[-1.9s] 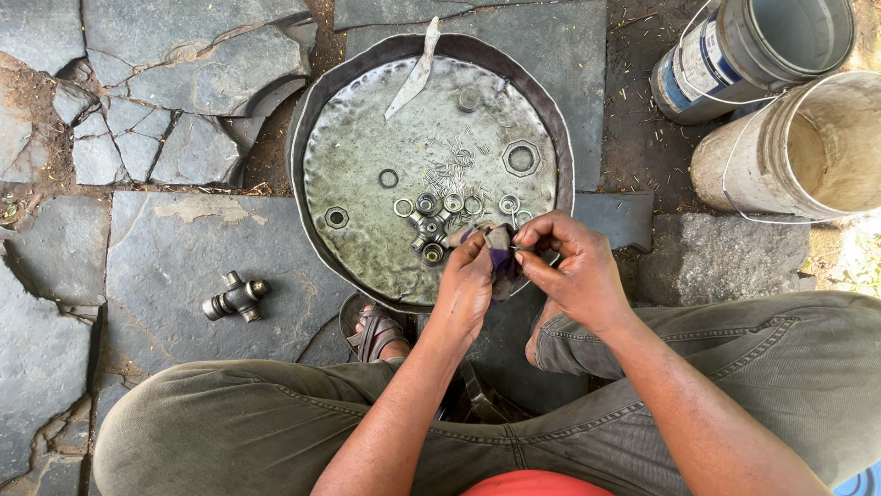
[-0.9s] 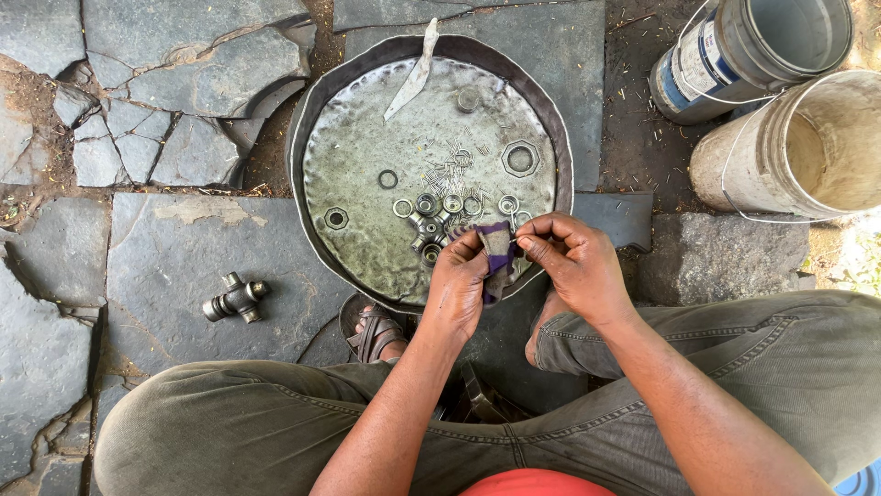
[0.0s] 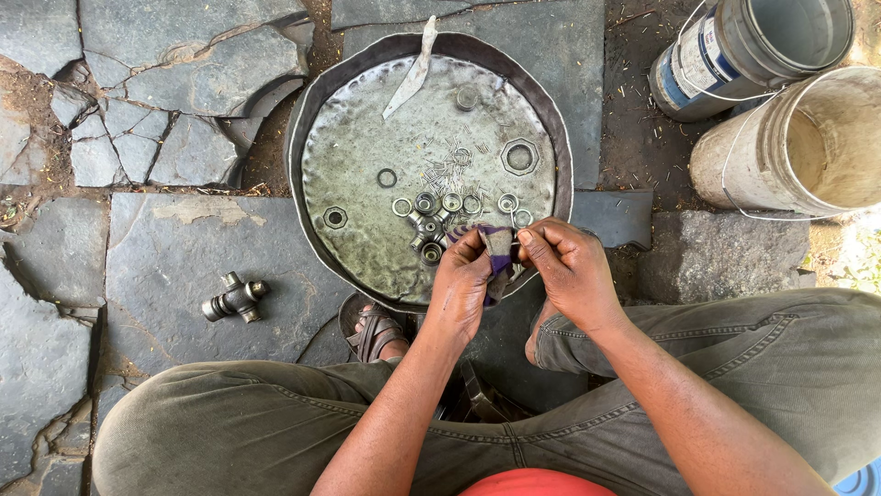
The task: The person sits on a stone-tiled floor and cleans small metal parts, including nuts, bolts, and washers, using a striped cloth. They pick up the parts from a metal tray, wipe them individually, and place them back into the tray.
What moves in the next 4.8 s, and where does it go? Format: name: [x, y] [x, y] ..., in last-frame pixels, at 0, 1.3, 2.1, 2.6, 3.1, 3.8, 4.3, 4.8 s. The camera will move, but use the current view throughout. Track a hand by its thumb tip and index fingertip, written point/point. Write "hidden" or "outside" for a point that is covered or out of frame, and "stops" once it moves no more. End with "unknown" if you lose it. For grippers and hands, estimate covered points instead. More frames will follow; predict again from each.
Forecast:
purple and grey striped cloth: [500, 252] [494, 238] [495, 239] [494, 249] [487, 255] [483, 249] [486, 237] [493, 247]
thin metal pins: [515, 244] [517, 242] [518, 246] [517, 246] [505, 247] [488, 249] [502, 237] [519, 234]
left hand: [500, 242]/[506, 239] [507, 251]/[502, 241] [509, 253]/[508, 251] [497, 244]/[506, 247] [475, 237]/[490, 229] [451, 229]/[473, 220] [476, 236]/[493, 222] [503, 249]/[505, 235]
right hand: [523, 237]/[522, 248] [525, 250]/[532, 246] [530, 257]/[537, 256] [528, 258]/[530, 253] [533, 241]/[544, 234] [518, 263]/[511, 220] [520, 246]/[526, 230] [531, 240]/[532, 229]

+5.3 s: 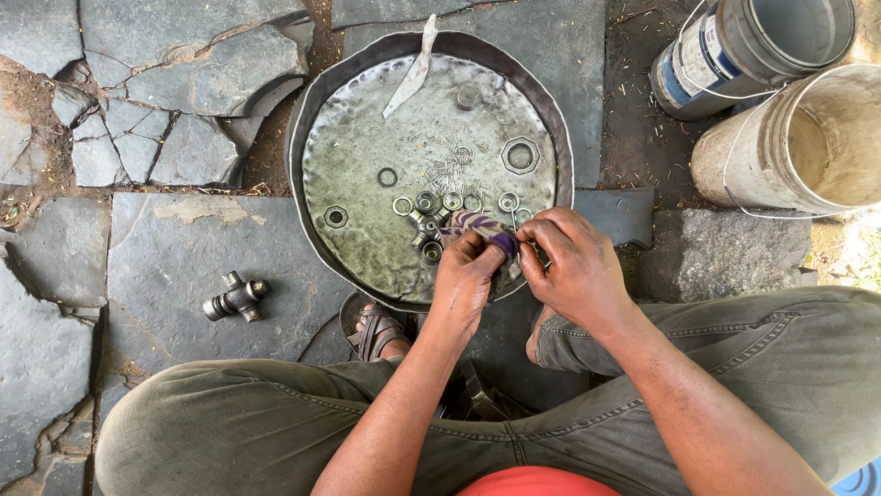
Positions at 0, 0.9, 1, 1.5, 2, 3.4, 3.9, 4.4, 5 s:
purple and grey striped cloth: [493, 240] [497, 241] [495, 241] [490, 257] [511, 262] [504, 266] [509, 251] stops
left hand: [503, 244]/[500, 250] [513, 250]/[504, 260] [508, 247]/[502, 254] [486, 242]/[491, 230] [496, 243]/[491, 247] [500, 246]/[507, 239] [503, 250]/[499, 258] [500, 244]/[500, 260] [494, 242]/[493, 257]
right hand: [520, 247]/[527, 236] [529, 245]/[530, 252] [527, 249]/[532, 245] [511, 259]/[503, 234] [518, 244]/[515, 225] [527, 249]/[518, 233] [525, 253]/[521, 240] [522, 251]/[520, 235] [518, 258]/[515, 241]

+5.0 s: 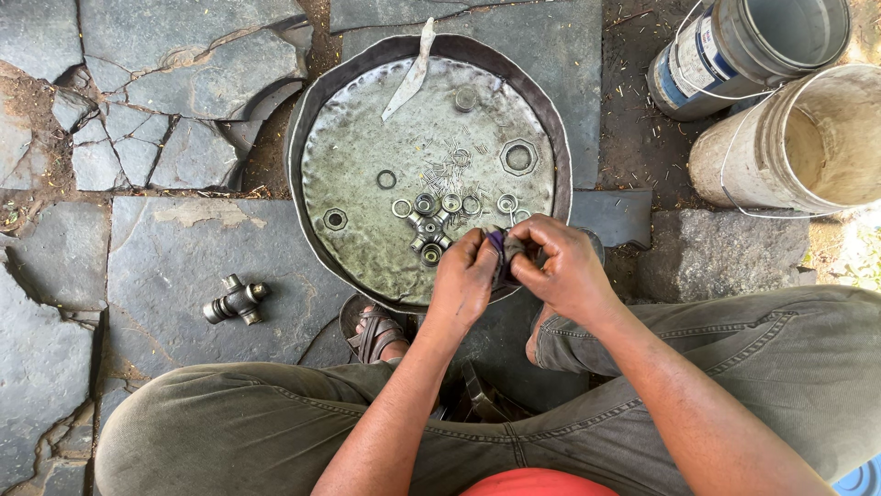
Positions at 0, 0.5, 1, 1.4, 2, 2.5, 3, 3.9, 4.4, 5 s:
left hand: [494, 242]/[493, 256] [502, 244]/[490, 253] [490, 237]/[503, 233] [496, 239]/[507, 235] [498, 246]/[494, 241] [489, 239]/[501, 234] [499, 246]/[502, 247] [504, 250]/[505, 243] [498, 245]/[501, 233] [485, 236]/[489, 229]
right hand: [518, 257]/[515, 240] [527, 250]/[520, 242] [527, 256]/[521, 238] [533, 257]/[527, 235] [521, 261]/[516, 248] [527, 254]/[531, 235] [518, 268]/[519, 243] [534, 250]/[527, 250] [524, 262]/[526, 246] [527, 248]/[524, 216]

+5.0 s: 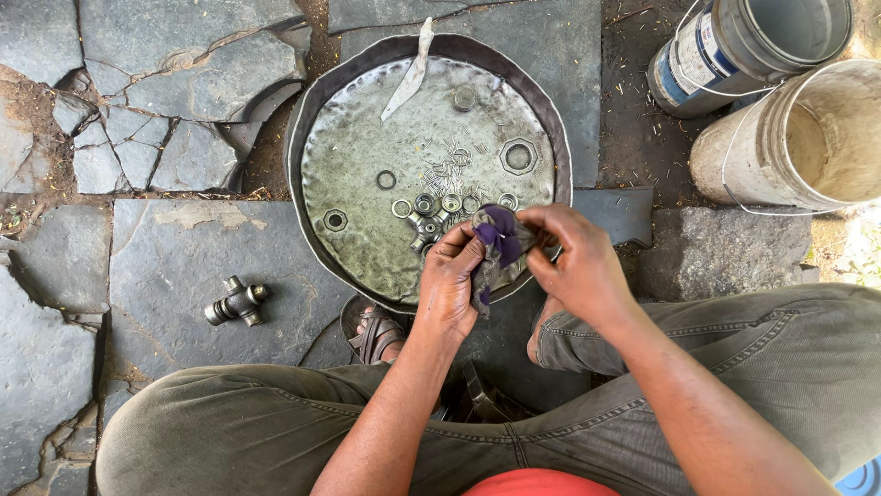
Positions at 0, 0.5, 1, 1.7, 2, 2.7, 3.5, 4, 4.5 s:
left hand: [485, 236]/[488, 229] [494, 240]/[501, 230] [500, 245]/[501, 242] [485, 246]/[493, 234] [494, 246]/[496, 240] [502, 246]/[508, 245] [486, 239]/[493, 231] [499, 244]/[495, 251] [493, 243]/[497, 239]
right hand: [526, 248]/[523, 216] [518, 246]/[519, 234] [517, 245]/[525, 240] [516, 248]/[525, 244] [519, 247]/[526, 246] [516, 253]/[523, 245] [523, 246]/[529, 244] [519, 250]/[522, 252] [523, 243]/[519, 249]

